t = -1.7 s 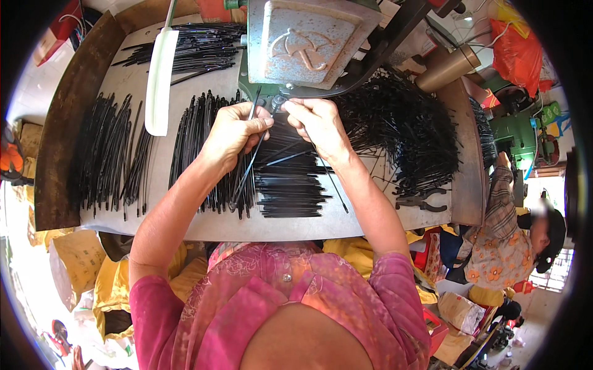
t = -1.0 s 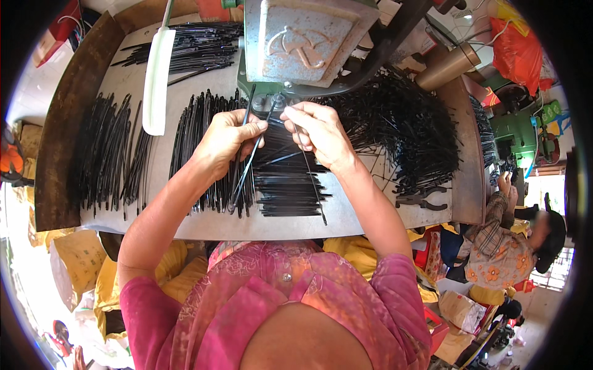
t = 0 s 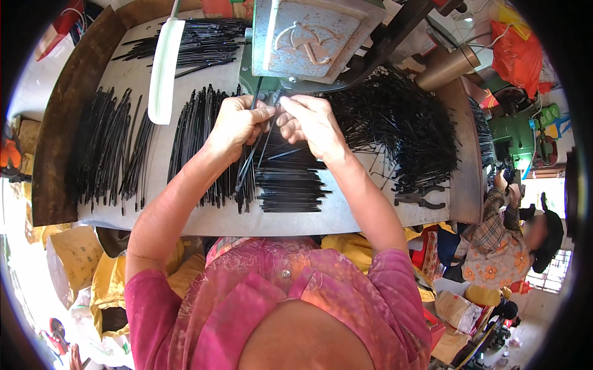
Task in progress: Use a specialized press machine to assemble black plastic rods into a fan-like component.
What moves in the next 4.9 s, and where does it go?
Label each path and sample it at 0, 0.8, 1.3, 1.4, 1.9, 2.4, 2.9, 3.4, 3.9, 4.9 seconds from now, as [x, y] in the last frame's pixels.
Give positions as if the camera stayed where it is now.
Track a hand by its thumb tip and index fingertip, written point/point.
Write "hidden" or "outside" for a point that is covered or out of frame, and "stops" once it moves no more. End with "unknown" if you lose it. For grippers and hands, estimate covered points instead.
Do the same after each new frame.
short black strut: hidden hidden [284, 127] [280, 122] [250, 108] [263, 110] [257, 99] [262, 97] [289, 109] [346, 118]
small black link rod: hidden hidden hidden hidden [305, 113] [293, 105] [289, 101] [292, 99] [295, 105] [326, 105]
left hand: [274, 108]/[268, 115] [214, 124]/[208, 117] [276, 138]/[273, 133] [274, 133]/[271, 130] [245, 115]/[247, 109] [263, 120]/[264, 114] [265, 104]/[263, 95] [265, 101]/[265, 95] [289, 125]/[286, 117] [168, 129]/[165, 130]
right hand: [288, 100]/[285, 111] [338, 125]/[336, 120] [333, 126]/[329, 122] [331, 127]/[326, 122] [309, 121]/[310, 117] [295, 112]/[293, 115] [294, 107]/[290, 108] [294, 104]/[291, 105] [293, 102]/[289, 109] [350, 99]/[343, 103]

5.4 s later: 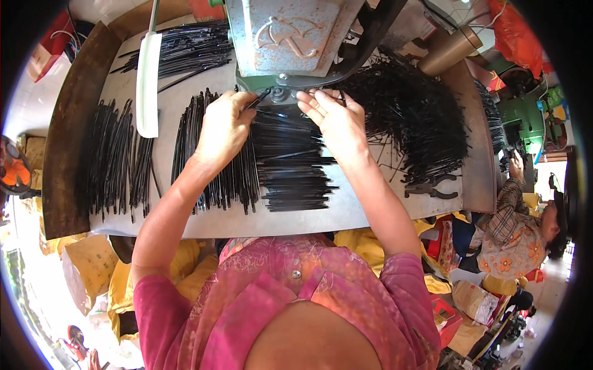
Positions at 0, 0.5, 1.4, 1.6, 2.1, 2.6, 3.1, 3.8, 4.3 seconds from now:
short black strut: [310, 92] [301, 88] [280, 131] [272, 129] hidden hidden hidden hidden hidden
small black link rod: [341, 96] [334, 93] [299, 109] hidden hidden hidden hidden hidden hidden
long black rib: [236, 116] [242, 113] [259, 152] [257, 158] [275, 90] [269, 85] [247, 90] [257, 153] [250, 151]
left hand: [250, 110]/[252, 95] [258, 109]/[260, 94] [265, 144]/[264, 155] [268, 145]/[266, 158] [278, 117]/[280, 116] [254, 87]/[261, 93] [244, 87]/[253, 91] [267, 108]/[266, 111] [268, 109]/[267, 109]
right hand: [321, 92]/[317, 92] [314, 87]/[308, 84] [279, 118]/[278, 124] [280, 112]/[274, 116] [326, 82]/[310, 81] [320, 81]/[306, 81] [350, 95]/[343, 99] [315, 111]/[314, 103] [290, 95]/[288, 104]

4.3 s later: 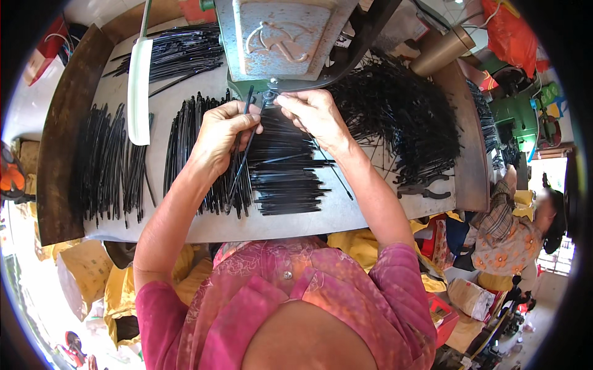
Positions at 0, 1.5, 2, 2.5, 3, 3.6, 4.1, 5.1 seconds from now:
thin black wire rod: [324, 157] [279, 165] [270, 164] [262, 159] hidden hidden hidden hidden
short black strut: hidden hidden hidden hidden hidden [270, 127] [246, 112] [244, 102]
bunch of black rib assemblies: [134, 174] [134, 174] [134, 174] [134, 174] [137, 186] [137, 171] stops
left hand: [259, 114]/[258, 113] [265, 106]/[261, 114] [265, 103]/[256, 103] [265, 104]/[255, 105] [169, 126]/[164, 113] [270, 156]/[278, 149] [248, 118]/[249, 112] [238, 110]/[242, 101]
right hand: [281, 99]/[279, 108] [273, 97]/[271, 109] [272, 96]/[272, 105] [297, 99]/[293, 105] [337, 122]/[335, 116] [340, 120]/[339, 117] [342, 115]/[336, 111] [288, 105]/[286, 108]

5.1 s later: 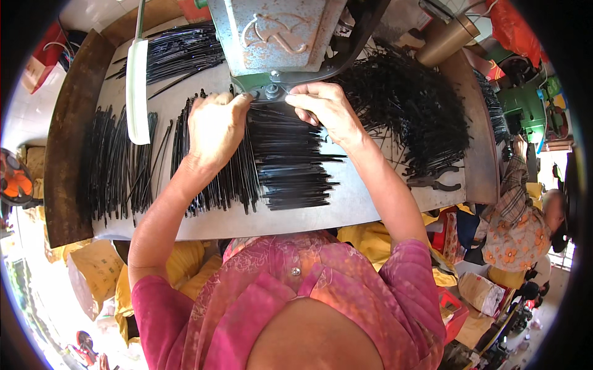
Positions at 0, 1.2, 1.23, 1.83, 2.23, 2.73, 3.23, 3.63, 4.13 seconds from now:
short black strut: [246, 98] [256, 94] [256, 94] [276, 96] [306, 115] [328, 112] [349, 110] [311, 87] [298, 86]
small black link rod: [286, 93] [285, 91] [285, 91] [287, 93] hidden hidden hidden [338, 88] [332, 89]
bunch of black rib assemblies: [144, 171] [144, 171] [144, 171] [144, 171] [138, 173] [143, 168] [116, 180] [123, 175] [123, 175]
long black rib: hidden hidden hidden hidden hidden hidden [143, 132] [219, 118] [237, 115]
left hand: [241, 106]/[245, 96] [255, 99]/[260, 89] [255, 99]/[260, 89] [263, 108]/[265, 95] [175, 137]/[169, 138] [174, 147]/[171, 142] [139, 144]/[136, 139] [227, 115]/[227, 106] [249, 109]/[252, 95]
right hand: [291, 99]/[289, 102] [289, 98]/[286, 98] [289, 98]/[286, 98] [289, 95]/[287, 100] [306, 99]/[302, 110] [326, 97]/[321, 104] [347, 98]/[346, 101] [314, 88]/[312, 89] [310, 84]/[304, 81]

